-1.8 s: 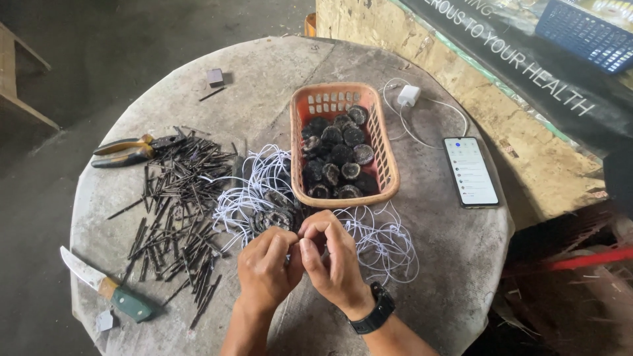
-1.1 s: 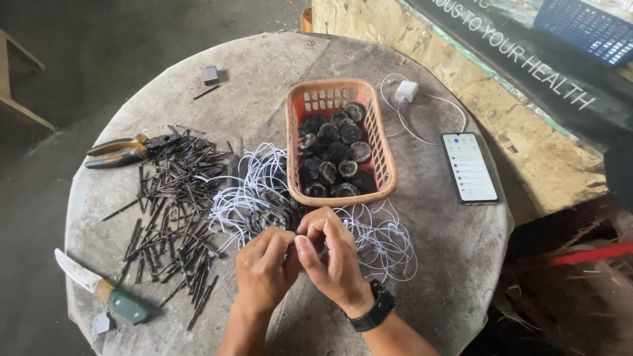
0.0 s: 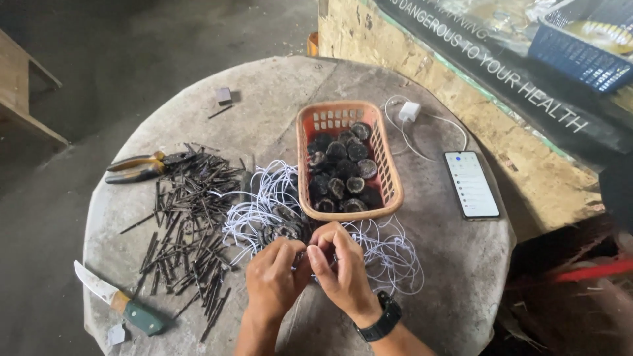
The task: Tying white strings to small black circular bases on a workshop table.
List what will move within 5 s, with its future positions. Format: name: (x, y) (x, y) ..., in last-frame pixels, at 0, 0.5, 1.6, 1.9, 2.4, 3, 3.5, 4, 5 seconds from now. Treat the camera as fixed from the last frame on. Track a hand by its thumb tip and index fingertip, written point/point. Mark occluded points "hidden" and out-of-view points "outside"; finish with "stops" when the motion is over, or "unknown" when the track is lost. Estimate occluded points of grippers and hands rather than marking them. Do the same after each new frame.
black circular base: (361, 131) (361, 131) (361, 131) (361, 131) (361, 131) (353, 148) (343, 173) (341, 219) (329, 221)
left hand: (313, 251)/(302, 255) (310, 248)/(304, 254) (301, 246)/(295, 250) (315, 251)/(305, 242) (307, 256)/(306, 256) (312, 262)/(310, 267) (316, 262)/(315, 265) (319, 254)/(320, 245) (312, 249)/(314, 245)
right hand: (312, 247)/(321, 255) (313, 247)/(319, 252) (306, 250)/(310, 247) (337, 236)/(331, 236) (365, 117)/(366, 114) (357, 126)/(360, 121) (346, 173)/(344, 169) (343, 224)/(344, 210) (340, 229)/(343, 215)

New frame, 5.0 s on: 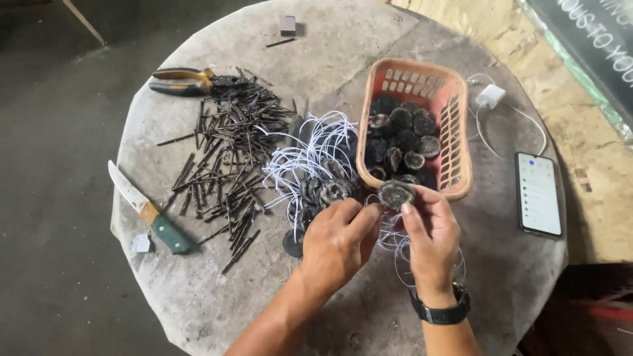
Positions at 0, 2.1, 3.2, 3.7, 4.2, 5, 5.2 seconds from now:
black circular base: (396, 194) (411, 244) (348, 190) (372, 206) (392, 220) (386, 216) (392, 220)
knotted white string loop: hidden hidden hidden (568, 177) (408, 216) (412, 198) (430, 204)
left hand: (376, 218)/(378, 215) (397, 248)/(388, 245) (344, 201)/(334, 204) (364, 212)/(359, 218) (381, 225)/(376, 232) (380, 222)/(380, 234) (391, 225)/(396, 232)
right hand: (407, 205)/(411, 191) (496, 138)/(491, 128) (368, 233)/(363, 223) (580, 180)/(572, 167) (461, 171)/(451, 168) (430, 187)/(420, 174) (462, 177)/(449, 170)

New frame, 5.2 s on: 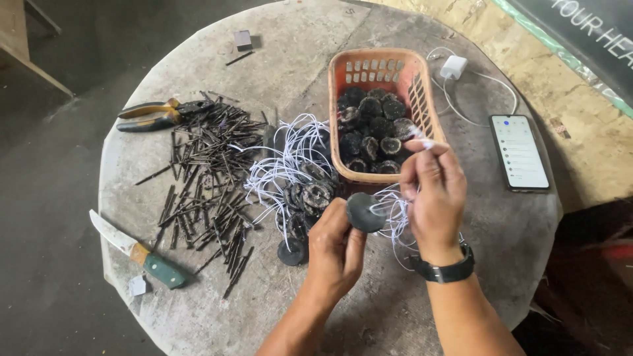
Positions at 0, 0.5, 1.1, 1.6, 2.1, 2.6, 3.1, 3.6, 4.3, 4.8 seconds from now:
black circular base: (365, 213) (341, 199) (334, 196) (349, 198) (348, 198) (361, 188) (367, 176) (380, 173) (381, 180) (417, 164)
knotted white string loop: (401, 188) (400, 171) (398, 168) (410, 182) (442, 165) (360, 198) (364, 199) (386, 195) (363, 194) (377, 190)
left hand: (364, 218)/(371, 223) (342, 208)/(357, 200) (333, 203)/(351, 207) (345, 205)/(363, 202) (346, 209)/(361, 203) (357, 210)/(371, 205) (359, 217)/(361, 212) (347, 218)/(333, 196) (350, 217)/(346, 213) (347, 220)/(345, 215)
right hand: (425, 154)/(410, 151) (441, 150)/(446, 152) (451, 152)/(448, 138) (471, 151)/(478, 148) (440, 162)/(445, 160) (372, 187)/(366, 178) (380, 177)/(373, 175) (394, 173)/(385, 176) (396, 171)/(372, 176) (424, 166)/(405, 163)

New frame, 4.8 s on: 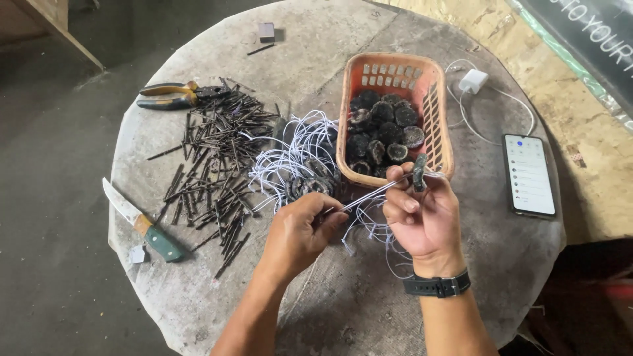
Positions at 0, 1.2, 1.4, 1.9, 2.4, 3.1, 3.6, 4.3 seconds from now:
black circular base: (420, 172) (396, 181) (397, 180) (374, 199) (317, 228) (321, 231) (321, 239) (351, 210)
knotted white string loop: (378, 192) (359, 214) (359, 215) (343, 241) (300, 262) (330, 252) (316, 270) (330, 245)
dark-handled threading hook: (324, 215) (254, 245) (253, 246) hidden hidden hidden hidden hidden
left hand: (344, 217)/(343, 212) (333, 245)/(325, 245) (333, 248)/(325, 248) (332, 229)/(314, 231) (226, 127)/(228, 129) (255, 109)/(250, 112) (241, 95)/(250, 101) (273, 93)/(271, 96)
right hand: (428, 175)/(409, 169) (409, 174)/(399, 181) (410, 174)/(402, 179) (384, 192)/(373, 203) (328, 221)/(322, 226) (329, 222)/(325, 232) (331, 229)/(322, 237) (365, 207)/(351, 212)

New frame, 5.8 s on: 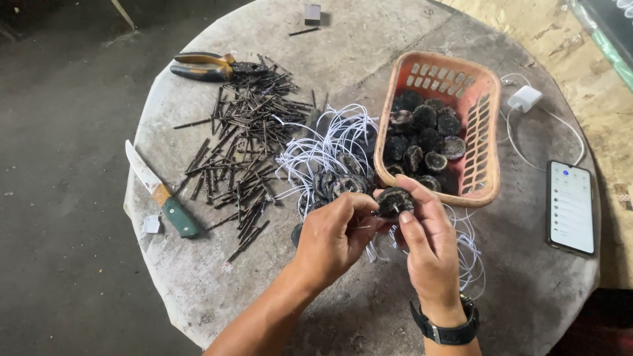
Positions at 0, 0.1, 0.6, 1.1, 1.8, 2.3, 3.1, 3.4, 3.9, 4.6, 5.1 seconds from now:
black circular base: (395, 203) (391, 204) (399, 207) (396, 211) (364, 200) (295, 163) (179, 161) (357, 136) hidden hidden hidden
knotted white string loop: (376, 235) (375, 235) (397, 234) (391, 238) (375, 231) (351, 195) (241, 181) (372, 116) hidden hidden hidden
short dark stick: (377, 211) (377, 210) (378, 207) (373, 205) (367, 202) (297, 161) hidden hidden hidden hidden hidden
dark-handled threading hook: hidden hidden hidden hidden hidden (309, 234) (249, 208) (278, 215) (321, 225) (374, 238) (379, 223)
left hand: (378, 218)/(372, 210) (379, 218)/(371, 211) (383, 225)/(372, 224) (382, 224)/(379, 224) (351, 207)/(348, 217) (285, 171)/(285, 190) (185, 175)/(204, 205) (355, 145)/(341, 142) (355, 193)/(353, 197) (390, 234)/(380, 219) (386, 225)/(377, 219)
right hand: (404, 211)/(395, 180) (400, 213)/(391, 183) (412, 213)/(405, 190) (407, 217)/(399, 195) (368, 240)/(357, 225) (391, 220)/(381, 219) (394, 203)/(390, 191) (403, 196)/(399, 185) (409, 197)/(401, 188) (443, 208)/(432, 201) (328, 230)/(349, 195)

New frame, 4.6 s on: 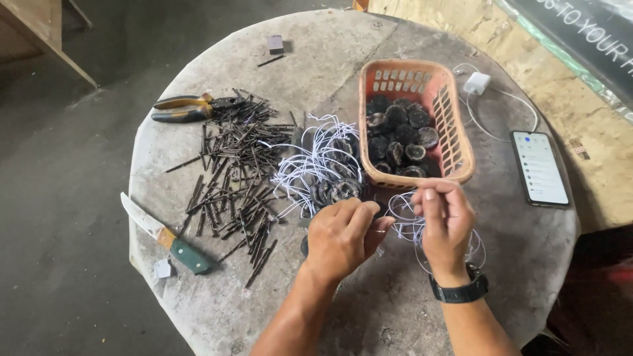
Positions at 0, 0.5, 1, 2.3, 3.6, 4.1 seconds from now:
dark-handled threading hook: (377, 227) (378, 214) (378, 201) (372, 206) hidden hidden
left hand: (390, 221)/(378, 210) (384, 216)/(374, 213) (383, 193)/(375, 196) (376, 199)/(364, 200) (380, 206)/(368, 211) (381, 201)/(368, 210)
right hand: (430, 187)/(419, 184) (336, 228)/(347, 192) (352, 235)/(344, 219) (494, 172)/(501, 157) (390, 98)/(397, 92) (398, 107)/(411, 106)

